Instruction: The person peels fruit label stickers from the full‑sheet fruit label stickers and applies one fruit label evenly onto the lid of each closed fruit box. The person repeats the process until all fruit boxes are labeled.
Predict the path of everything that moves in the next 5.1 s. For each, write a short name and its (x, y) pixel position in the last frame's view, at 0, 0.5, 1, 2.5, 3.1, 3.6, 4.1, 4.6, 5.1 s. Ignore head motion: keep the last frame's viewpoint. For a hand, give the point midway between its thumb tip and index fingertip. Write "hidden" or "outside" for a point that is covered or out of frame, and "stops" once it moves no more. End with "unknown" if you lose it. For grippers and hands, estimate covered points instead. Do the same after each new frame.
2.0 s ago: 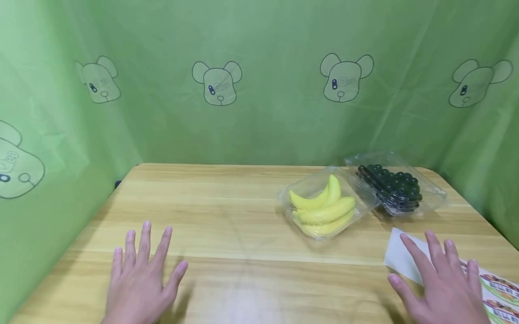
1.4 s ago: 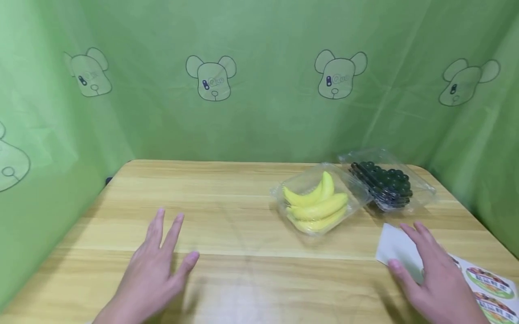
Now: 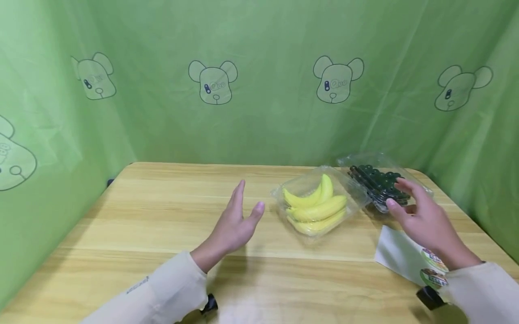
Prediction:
left hand: (265, 189) (272, 182) (283, 187) unknown
right hand: (403, 188) (396, 179) (388, 177) (372, 175) (366, 178) (362, 180) stops

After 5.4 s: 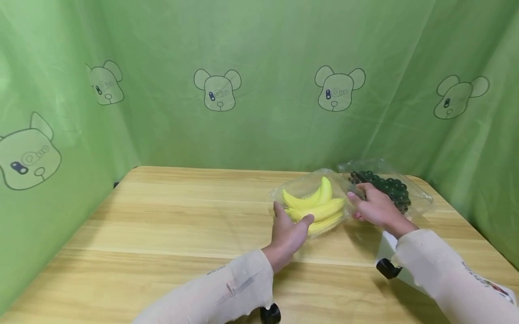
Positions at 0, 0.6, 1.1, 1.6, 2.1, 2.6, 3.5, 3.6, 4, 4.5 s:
clear plastic box of bananas: (316, 203) (313, 201) (310, 201) (305, 196) (303, 199) (303, 198) (294, 198) (294, 199) (289, 200) (284, 203)
right hand: (363, 186) (361, 183) (358, 182) (357, 180) (356, 181) (359, 186) (345, 187) (344, 188) (342, 189) (337, 194)

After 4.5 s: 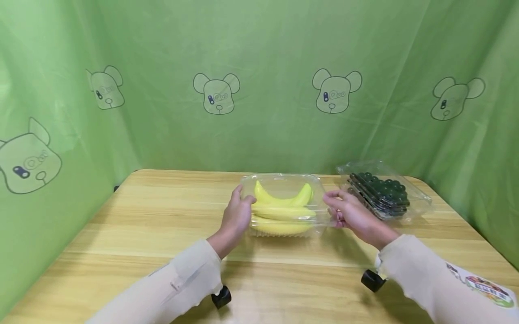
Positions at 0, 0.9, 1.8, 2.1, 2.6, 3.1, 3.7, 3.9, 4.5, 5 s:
clear plastic box of bananas: (283, 205) (281, 217) (279, 229) stops
left hand: (260, 188) (257, 199) unknown
right hand: (336, 196) (335, 208) (333, 219) (333, 221) (332, 221) stops

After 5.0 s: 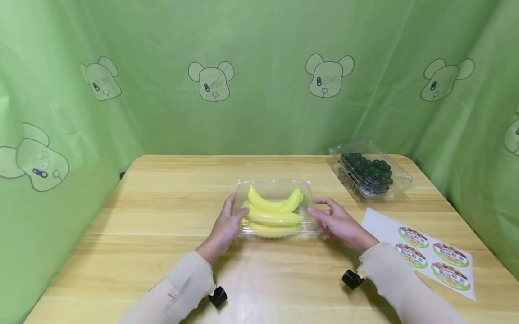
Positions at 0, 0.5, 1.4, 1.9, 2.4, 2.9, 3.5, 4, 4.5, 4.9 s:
right hand: (323, 203) (324, 203) (324, 203) (338, 202) (355, 204) (367, 206) (374, 210) (381, 215) (387, 222) (386, 224)

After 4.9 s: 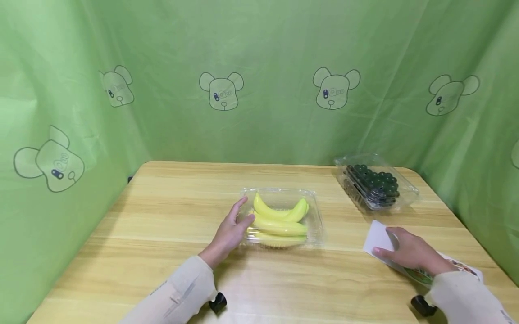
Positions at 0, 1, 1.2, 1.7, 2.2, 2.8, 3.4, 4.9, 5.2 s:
white sheet of fruit label stickers: (428, 267) (427, 268) (427, 267) (423, 265) (418, 261) (412, 258) (408, 254) (397, 248) (395, 247)
right hand: (392, 237) (391, 239) (390, 238) (387, 238) (385, 235) (381, 234) (376, 232) (369, 227) (367, 226)

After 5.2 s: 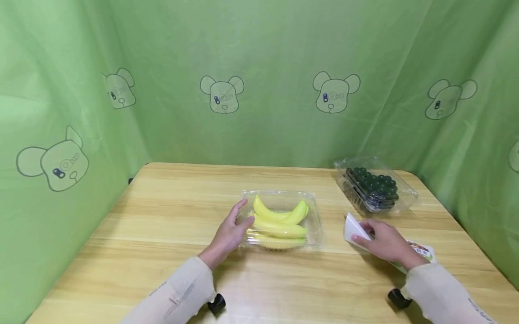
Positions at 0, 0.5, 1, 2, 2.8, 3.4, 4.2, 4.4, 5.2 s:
white sheet of fruit label stickers: (394, 249) (391, 248) (388, 247) (384, 244) (382, 241) (382, 240) (380, 237) stops
right hand: (366, 229) (364, 228) (362, 228) (360, 227) (359, 226) stops

